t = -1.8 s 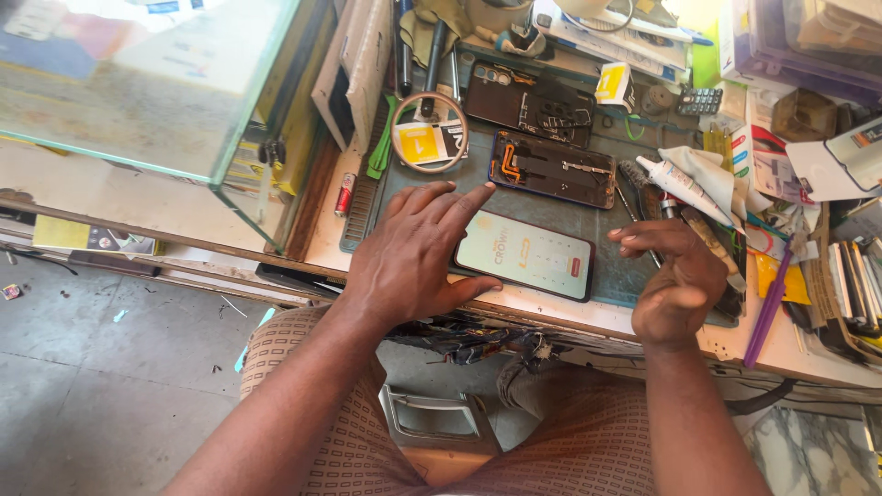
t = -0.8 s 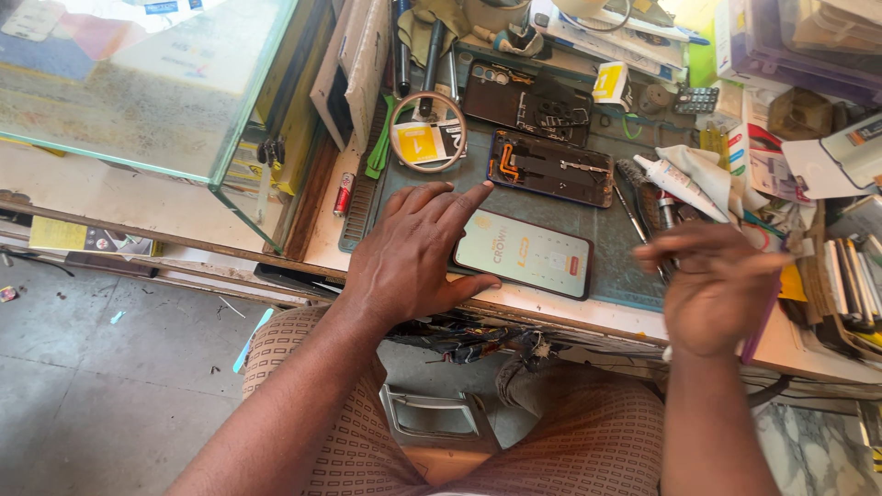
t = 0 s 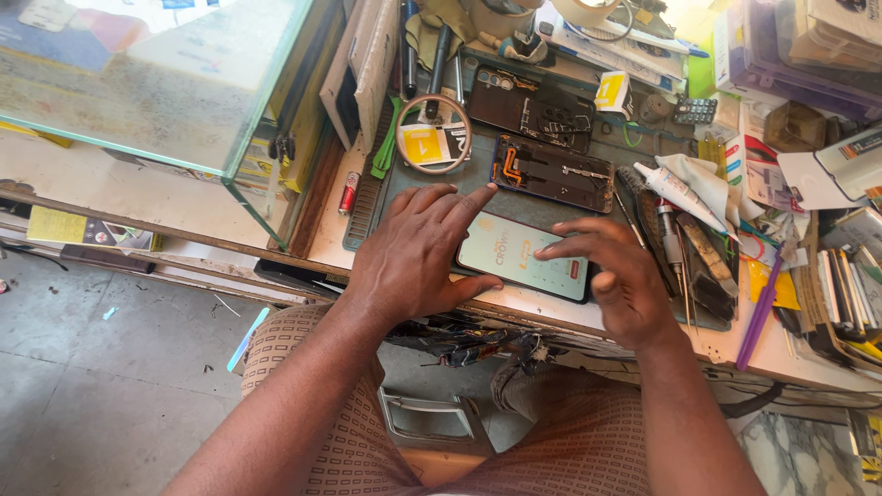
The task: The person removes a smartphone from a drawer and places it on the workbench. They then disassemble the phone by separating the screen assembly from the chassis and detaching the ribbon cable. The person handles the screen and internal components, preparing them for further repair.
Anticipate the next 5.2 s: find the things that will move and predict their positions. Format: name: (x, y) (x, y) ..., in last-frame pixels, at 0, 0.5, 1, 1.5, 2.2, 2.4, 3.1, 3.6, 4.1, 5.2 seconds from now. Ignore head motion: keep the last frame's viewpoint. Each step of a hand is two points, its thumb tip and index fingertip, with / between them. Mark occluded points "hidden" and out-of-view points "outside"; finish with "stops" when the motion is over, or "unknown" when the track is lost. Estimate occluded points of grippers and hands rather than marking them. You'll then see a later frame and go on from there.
right hand: (606, 283)/(550, 256) (641, 292)/(568, 269) (627, 274)/(568, 253) (654, 281)/(585, 267) (622, 268)/(576, 250) (650, 257)/(591, 246) (633, 297)/(580, 286) (629, 259)/(585, 252) (655, 250)/(605, 248) (634, 248)/(595, 249)

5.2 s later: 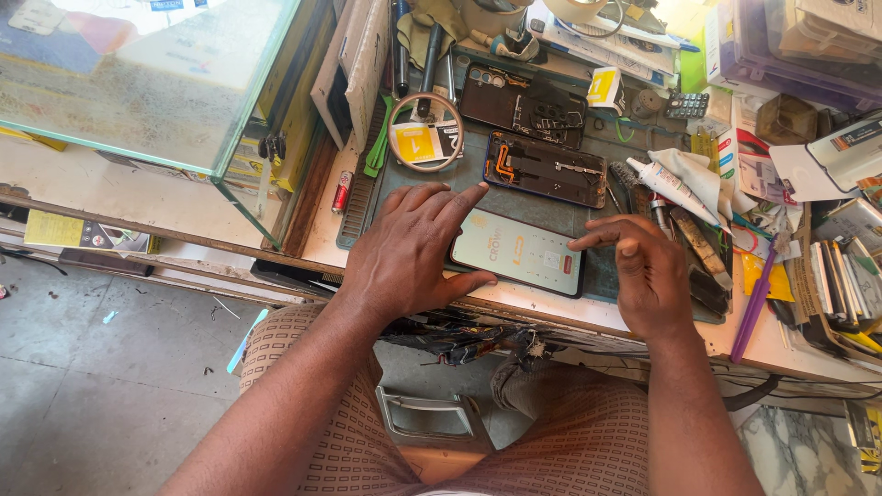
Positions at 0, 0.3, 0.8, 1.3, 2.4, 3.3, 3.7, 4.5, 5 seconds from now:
smartphone chassis: (515, 254) (515, 254) (515, 254) (515, 254) (517, 256) (540, 264) (538, 271) (495, 360) (486, 377)
phone screen with green film and orange ribbon cable: (515, 252) (515, 252) (515, 252) (515, 252) (517, 253) (540, 261) (538, 267) hidden hidden
white phone battery with green tab: hidden hidden hidden hidden hidden hidden hidden (520, 364) (501, 392)
left hand: (491, 280)/(476, 177) (491, 280)/(474, 178) (492, 280)/(476, 177) (493, 278)/(477, 176) (494, 285)/(479, 179) (503, 260)/(509, 187) (499, 243)/(515, 178) (518, 403)/(456, 267) (511, 370)/(513, 274)
right hand: (624, 242)/(587, 244) (642, 245)/(588, 245) (644, 265)/(593, 257) (646, 264)/(594, 258) (558, 277)/(568, 237) (551, 289)/(558, 219) (557, 279)/(561, 231) (533, 402)/(533, 389) (544, 423)/(558, 396)

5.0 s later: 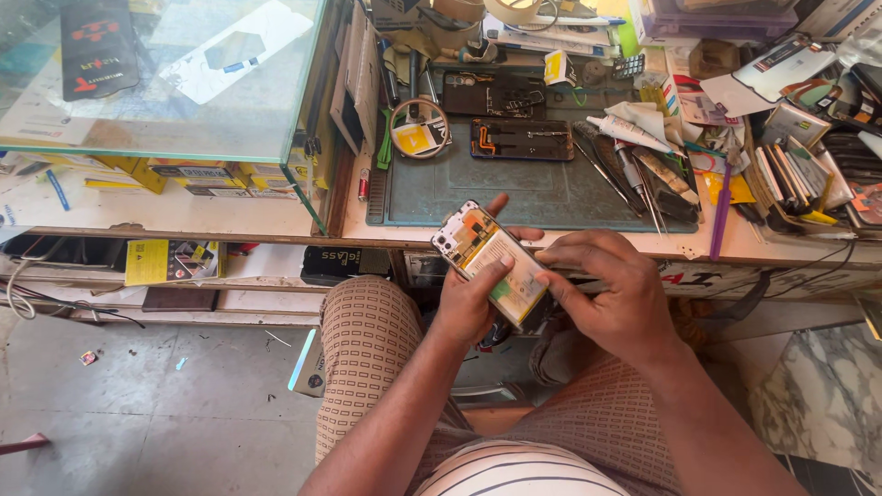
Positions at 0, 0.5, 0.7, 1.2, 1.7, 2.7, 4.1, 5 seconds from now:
smartphone chassis: (491, 262) (507, 287) (513, 298) (514, 300) (506, 290) (496, 274) (477, 264) (489, 273)
white phone battery with green tab: (506, 274) (523, 313) (523, 314) (521, 318) (516, 306) hidden (495, 275) (528, 252)
left hand: (511, 259)/(498, 196) (528, 294)/(531, 233) (534, 304)/(541, 271) (535, 305)/(547, 277) (526, 296)/(535, 244) (518, 286)/(504, 219) (441, 259)/(489, 209) (438, 253)/(489, 215)
right hand: (539, 280)/(543, 254) (520, 279)/(527, 263) (529, 279)/(525, 264) (530, 284)/(524, 267) (531, 264)/(529, 251) (513, 269)/(515, 252) (494, 318)/(497, 284) (549, 244)/(559, 240)

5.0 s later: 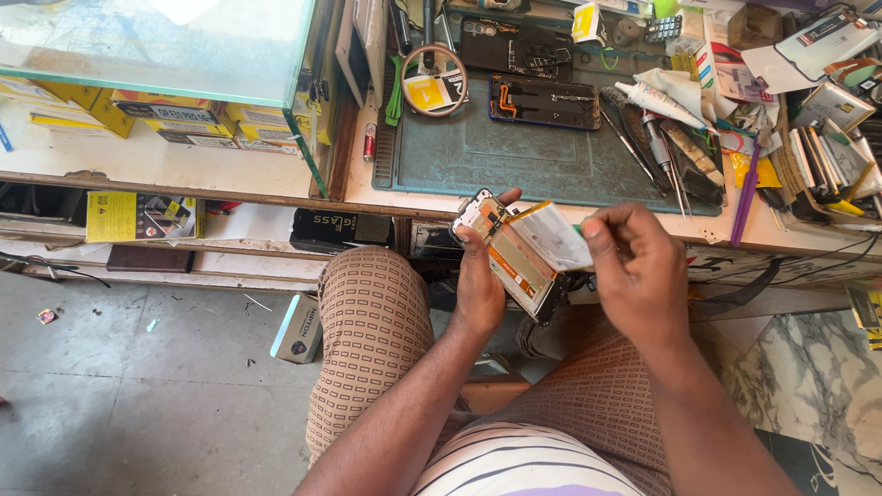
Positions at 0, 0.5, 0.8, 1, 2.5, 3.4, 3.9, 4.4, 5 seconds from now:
smartphone chassis: (510, 258) (499, 245) (502, 246) (501, 246) (522, 242) (520, 241) (518, 231) (519, 232) (515, 225)
white phone battery with green tab: (554, 237) (455, 85) hidden hidden (203, 29) stops
left hand: (459, 233)/(509, 194) (441, 219)/(496, 183) (447, 217)/(502, 183) (448, 216)/(504, 185) (492, 266)/(547, 187) (488, 261)/(546, 185) (497, 269)/(534, 177) (510, 272)/(533, 176) (498, 263)/(532, 179)
right hand: (578, 230)/(588, 226) (479, 100)/(493, 66) unknown

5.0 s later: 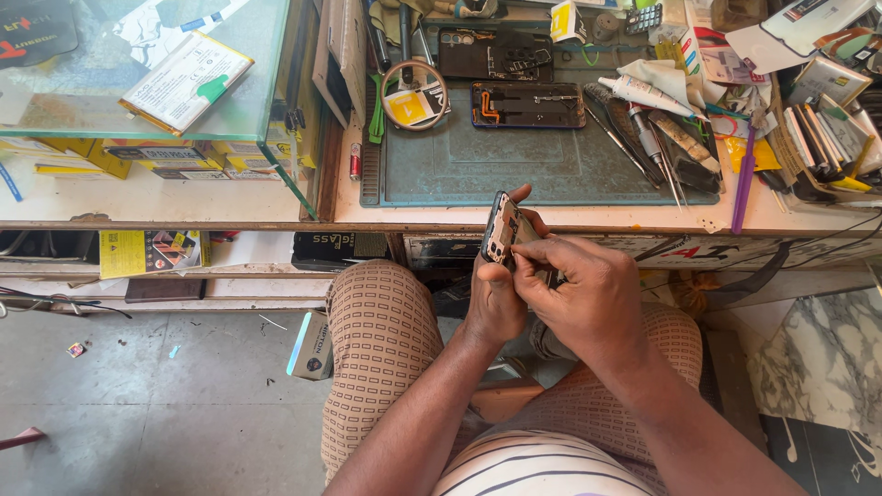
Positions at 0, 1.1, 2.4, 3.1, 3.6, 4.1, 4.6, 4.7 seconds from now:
smartphone chassis: (506, 237) (522, 254) (529, 260) (567, 242) (588, 279) (589, 280) (601, 272) (593, 271)
phone screen with green film and orange ribbon cable: hidden hidden hidden hidden (607, 282) (609, 281) (623, 273) (627, 265)
left hand: (488, 278)/(522, 188) (478, 258)/(542, 193) (474, 240)/(562, 196) (614, 250)/(535, 177) (643, 303)/(586, 186) (638, 303)/(585, 187) (650, 302)/(591, 171) (652, 302)/(576, 175)
right hand: (519, 264)/(521, 242) (529, 267)/(524, 242) (576, 295)/(563, 268) (577, 312)/(581, 281) (591, 340)/(569, 286) (610, 342)/(586, 278) (615, 340)/(602, 267) (611, 343)/(601, 269)

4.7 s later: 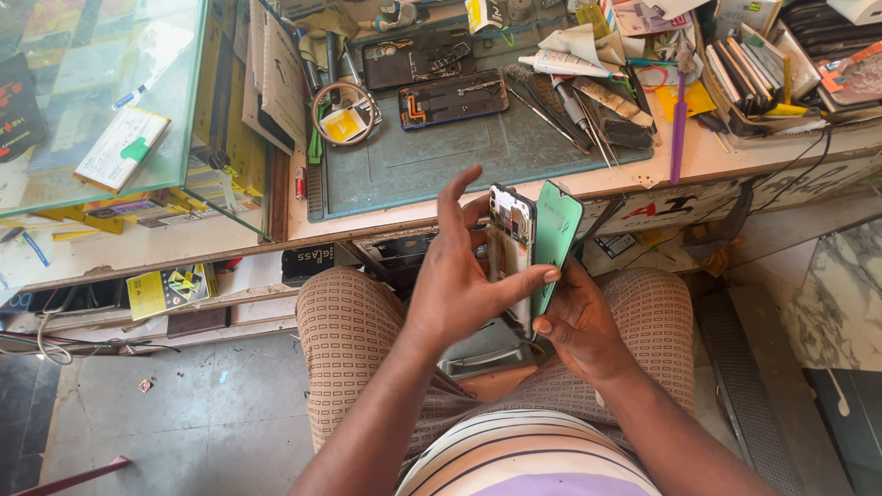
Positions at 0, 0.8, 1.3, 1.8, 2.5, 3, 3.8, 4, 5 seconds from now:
smartphone chassis: (511, 258) (511, 270) (510, 270) (501, 259) (464, 249) (432, 222) (443, 151) (447, 158) (434, 169)
phone screen with green film and orange ribbon cable: (554, 245) (551, 248) (554, 248) (547, 252) (582, 246) (634, 228) (646, 230) (641, 233) (528, 275)
left hand: (556, 281)/(474, 169) (487, 251)/(484, 232) (470, 265)/(467, 259) (517, 286)/(473, 178) (465, 247)/(441, 170) (420, 216)/(399, 151) (432, 179)/(391, 125) (431, 192)/(388, 139) (502, 296)/(499, 248)
right hand: (540, 326)/(536, 252) (546, 327)/(524, 261) (550, 328)/(528, 256) (552, 327)/(552, 250) (577, 313)/(578, 246) (610, 287)/(613, 227) (639, 285)/(619, 227) (644, 283)/(605, 229) (603, 294)/(516, 286)

